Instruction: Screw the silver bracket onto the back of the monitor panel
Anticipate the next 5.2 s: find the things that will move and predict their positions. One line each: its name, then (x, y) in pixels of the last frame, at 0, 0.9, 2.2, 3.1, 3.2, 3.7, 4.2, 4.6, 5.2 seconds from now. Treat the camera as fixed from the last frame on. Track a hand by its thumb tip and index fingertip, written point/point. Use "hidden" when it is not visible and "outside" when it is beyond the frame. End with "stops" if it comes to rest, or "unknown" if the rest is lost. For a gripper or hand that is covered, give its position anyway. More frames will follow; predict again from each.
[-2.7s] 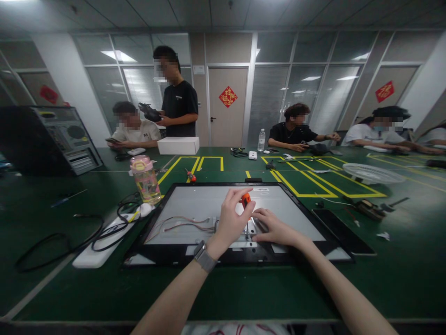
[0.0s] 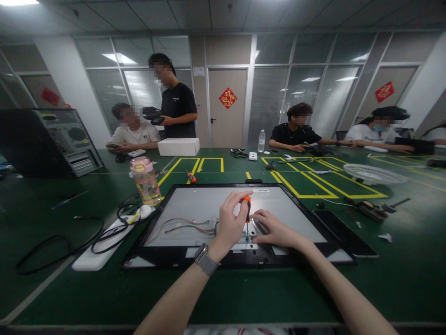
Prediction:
orange and black screwdriver: (248, 216) (245, 214) (248, 214) (210, 208) (212, 210) (219, 216) (213, 213) stops
left hand: (246, 201)/(255, 194) (244, 198)/(249, 190) (249, 203)/(254, 190) (211, 199)/(203, 190) (213, 202)/(207, 192) (216, 205)/(217, 198) (208, 199)/(212, 191) (208, 200)/(214, 191) (214, 203)/(216, 194)

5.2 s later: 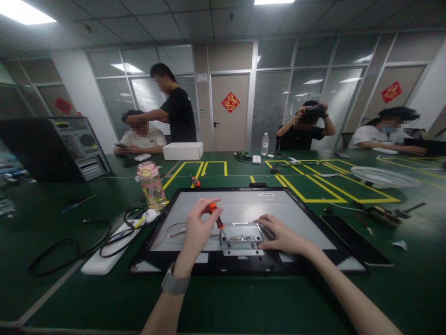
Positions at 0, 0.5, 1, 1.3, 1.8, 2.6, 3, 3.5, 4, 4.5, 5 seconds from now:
orange and black screwdriver: (218, 221) (219, 220) (223, 222) (220, 222) (220, 222) (202, 210) (182, 231) stops
silver metal bracket: (241, 238) (241, 238) (241, 238) (241, 238) (241, 238) (241, 238) (241, 238) (242, 238) (242, 237) (244, 231) (240, 226)
left hand: (219, 208)/(221, 199) (218, 209)/(220, 194) (222, 212)/(224, 197) (217, 210)/(221, 198) (221, 213)/(222, 197) (205, 212)/(210, 204) (209, 229)/(213, 216) (223, 246)/(227, 220) (223, 244)/(229, 222) (225, 239)/(230, 217) (225, 230)/(229, 212)

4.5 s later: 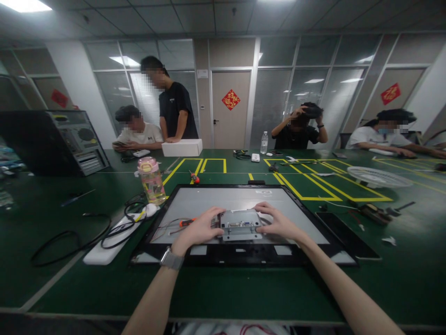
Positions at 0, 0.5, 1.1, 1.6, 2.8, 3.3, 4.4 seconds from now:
orange and black screwdriver: (183, 224) (183, 224) (183, 224) (183, 224) (196, 214) (191, 198) (195, 200)
left hand: (223, 233)/(228, 212) (223, 225)/(227, 207) (223, 232)/(228, 210) (220, 237)/(228, 213) (198, 216)/(199, 213) (192, 189)/(190, 186) (198, 191)/(195, 187)
right hand: (256, 230)/(250, 212) (252, 226)/(248, 209) (255, 233)/(249, 213) (257, 239)/(250, 217) (253, 237)/(246, 220) (252, 238)/(247, 222) (242, 245)/(228, 242)

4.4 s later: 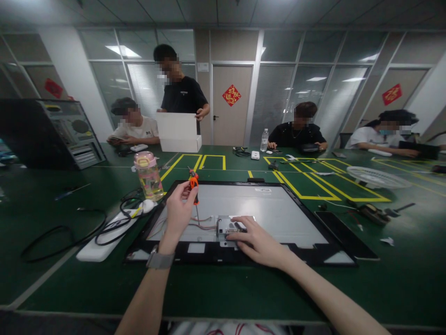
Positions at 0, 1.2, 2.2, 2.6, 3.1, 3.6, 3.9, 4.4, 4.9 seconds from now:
orange and black screwdriver: (195, 197) (234, 211) (241, 214) (241, 215) (249, 213) (244, 212) stops
left hand: (197, 188)/(195, 184) (230, 202)/(225, 193) (238, 207)/(234, 196) (240, 209)/(237, 197) (251, 200)/(258, 196) (238, 198)/(247, 196) (244, 203)/(250, 195) (241, 199)/(246, 193) (240, 199)/(245, 195)
right hand: (242, 244)/(227, 240) (256, 241)/(248, 215) (253, 240)/(247, 216) (252, 240)/(247, 217) (257, 241)/(249, 215) stops

